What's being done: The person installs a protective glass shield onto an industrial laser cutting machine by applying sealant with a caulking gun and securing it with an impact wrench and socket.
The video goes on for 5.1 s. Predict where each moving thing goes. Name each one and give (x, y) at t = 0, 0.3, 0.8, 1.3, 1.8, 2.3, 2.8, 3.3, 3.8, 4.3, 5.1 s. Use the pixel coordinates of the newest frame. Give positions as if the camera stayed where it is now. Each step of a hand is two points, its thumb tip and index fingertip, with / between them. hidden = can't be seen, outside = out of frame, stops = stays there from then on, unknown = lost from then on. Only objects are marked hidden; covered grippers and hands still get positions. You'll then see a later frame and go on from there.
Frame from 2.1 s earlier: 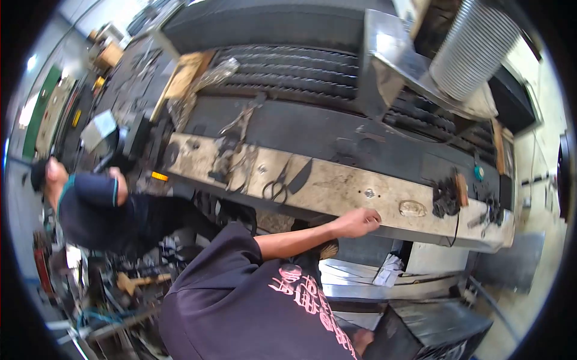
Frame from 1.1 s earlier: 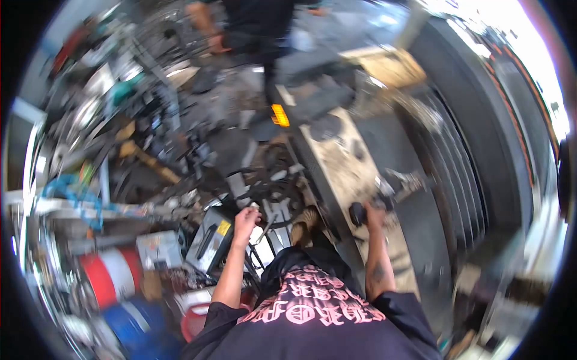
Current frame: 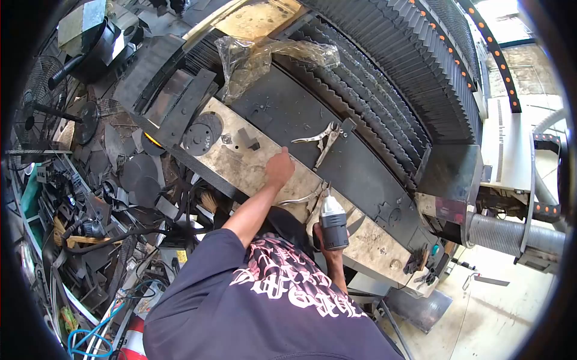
grey cordless impact wrench: (334, 222) (327, 205) (308, 216) (309, 225) (315, 230) (309, 230) (290, 243) (304, 259) (289, 254) (282, 249) (282, 251)
chrome socket: (285, 149) (304, 160) (278, 174) (250, 184) (260, 223) (248, 227) (240, 215) (198, 200) (237, 219) (238, 215) (233, 212)
left hand: (296, 159)/(285, 153) (301, 153)/(305, 153) (283, 175)/(283, 168) (242, 189)/(247, 171) (257, 214)/(264, 212) (237, 209)/(252, 219) (237, 186)/(246, 211) (187, 169)/(205, 193) (232, 181)/(243, 216) (237, 179)/(230, 220) (218, 173)/(235, 214)
right hand: (313, 227)/(324, 216) (319, 215)/(324, 197) (313, 212)/(311, 196) (297, 230)/(293, 215) (305, 236)/(290, 219) (290, 241)/(278, 220) (304, 235)/(290, 213) (308, 254)/(295, 229) (306, 242)/(290, 221) (306, 231)/(288, 212) (297, 249)/(286, 222)

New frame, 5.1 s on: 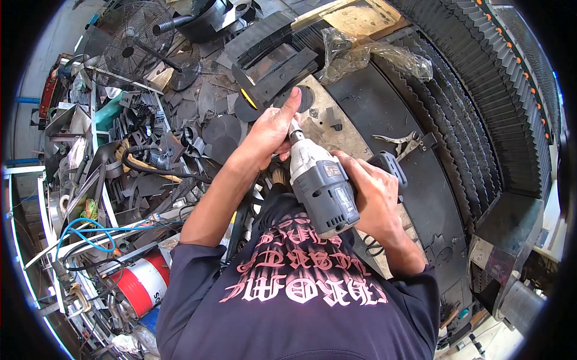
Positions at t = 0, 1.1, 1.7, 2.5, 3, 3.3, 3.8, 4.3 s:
grey cordless impact wrench: (323, 186) (404, 192) (395, 241) (355, 207) (349, 210) (338, 213) (339, 217) (348, 220)
chrome socket: (294, 128) hidden hidden (315, 169) (324, 168) (329, 168) (328, 165) (338, 167)
left hand: (293, 87)/(295, 134) (295, 183)/(297, 181) (341, 217)/(343, 220) (313, 159)/(328, 160) (318, 156)/(325, 156) (325, 155)/(324, 155) (316, 150)/(332, 148) (325, 158)/(335, 151)
right hand: (338, 193)/(337, 154) (382, 200)/(388, 194) (375, 243)/(380, 242) (336, 216)/(342, 204) (342, 220)/(347, 195) (352, 207)/(353, 188) stops

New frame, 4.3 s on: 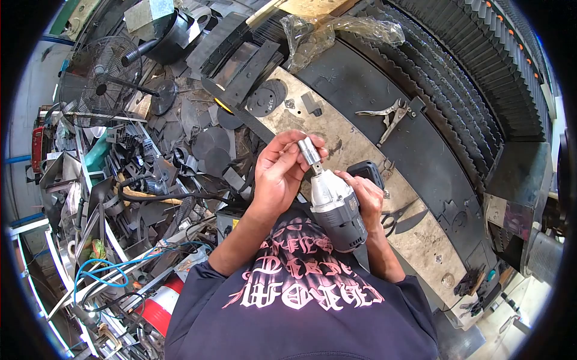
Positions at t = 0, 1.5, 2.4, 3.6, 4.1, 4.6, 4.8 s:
grey cordless impact wrench: (338, 209) (336, 193) (377, 182) (356, 170) (349, 166) (353, 173) (358, 177)
chrome socket: (309, 151) (294, 113) (315, 163) (287, 152) (278, 145) (279, 152) (284, 164)
left hand: (291, 146)/(301, 134) (273, 98)/(286, 84) (323, 168)/(337, 147) (307, 153)/(303, 133) (292, 141)/(292, 128) (291, 155)/(294, 136) (302, 167)/(305, 145)
right hand: (341, 192)/(341, 171) (327, 185)/(334, 155) (366, 222)/(334, 213) (348, 209)/(314, 185) (329, 202)/(317, 190) (329, 211)/(316, 193) (343, 218)/(318, 205)

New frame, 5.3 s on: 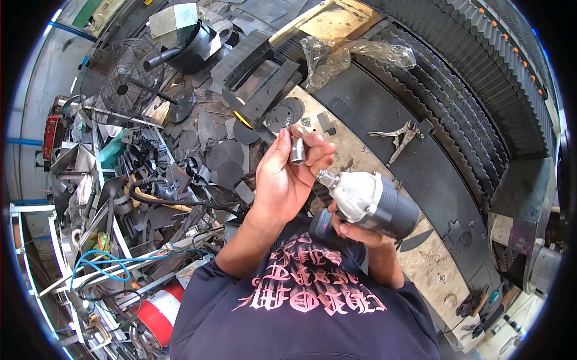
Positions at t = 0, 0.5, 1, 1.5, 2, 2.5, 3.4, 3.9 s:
grey cordless impact wrench: (371, 205) (346, 230) (337, 221) (333, 206) (340, 206) (331, 212) (345, 226) (338, 214)
chrome socket: (297, 150) (315, 173) (310, 160) (298, 152) (305, 147) (286, 152) (300, 178) (293, 151)
left hand: (281, 130)/(302, 130) (299, 145)/(317, 142) (297, 134)/(316, 136) (287, 129)/(300, 134) (285, 126)/(306, 127) (269, 111)/(295, 141) (317, 141)/(334, 167) (298, 105)/(305, 136)
right hand: (339, 231)/(332, 206) (338, 213)/(343, 188) (339, 207)/(346, 181) (330, 211)/(350, 183) (347, 197)/(352, 171) (326, 207)/(334, 182) (346, 219)/(328, 195) (329, 228)/(341, 175)

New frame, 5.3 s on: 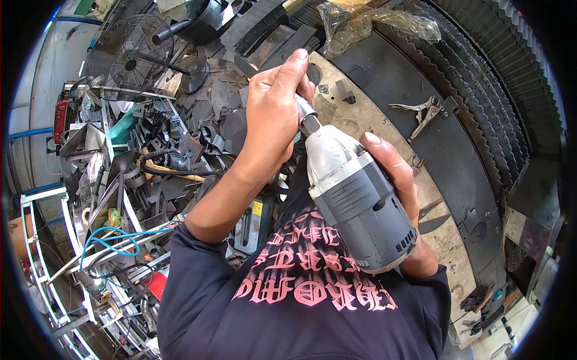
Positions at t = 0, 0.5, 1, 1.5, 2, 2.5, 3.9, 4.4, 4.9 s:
grey cordless impact wrench: (357, 197) (350, 209) (335, 207) (357, 209) (354, 168) (358, 173) (328, 191) (353, 178) (355, 144)
chrome socket: (303, 109) (303, 127) (278, 124) (219, 66) (292, 79) (301, 81) (276, 104) (255, 131) (275, 102)
left hand: (298, 51)/(300, 99) (315, 68)/(306, 122) (272, 62)/(292, 114) (187, 39)/(219, 54) (267, 55)/(295, 55) (276, 53)/(309, 66) (240, 58)/(287, 86) (143, 38)/(236, 4) (203, 68)/(244, 60)
right hand: (338, 206)/(366, 140) (343, 215)/(354, 159) (342, 195)/(329, 159) (377, 149)/(330, 156) (335, 181)/(359, 119) (337, 183)/(365, 121) (309, 188)/(325, 132) (304, 216)/(314, 132) (319, 184)/(312, 128)

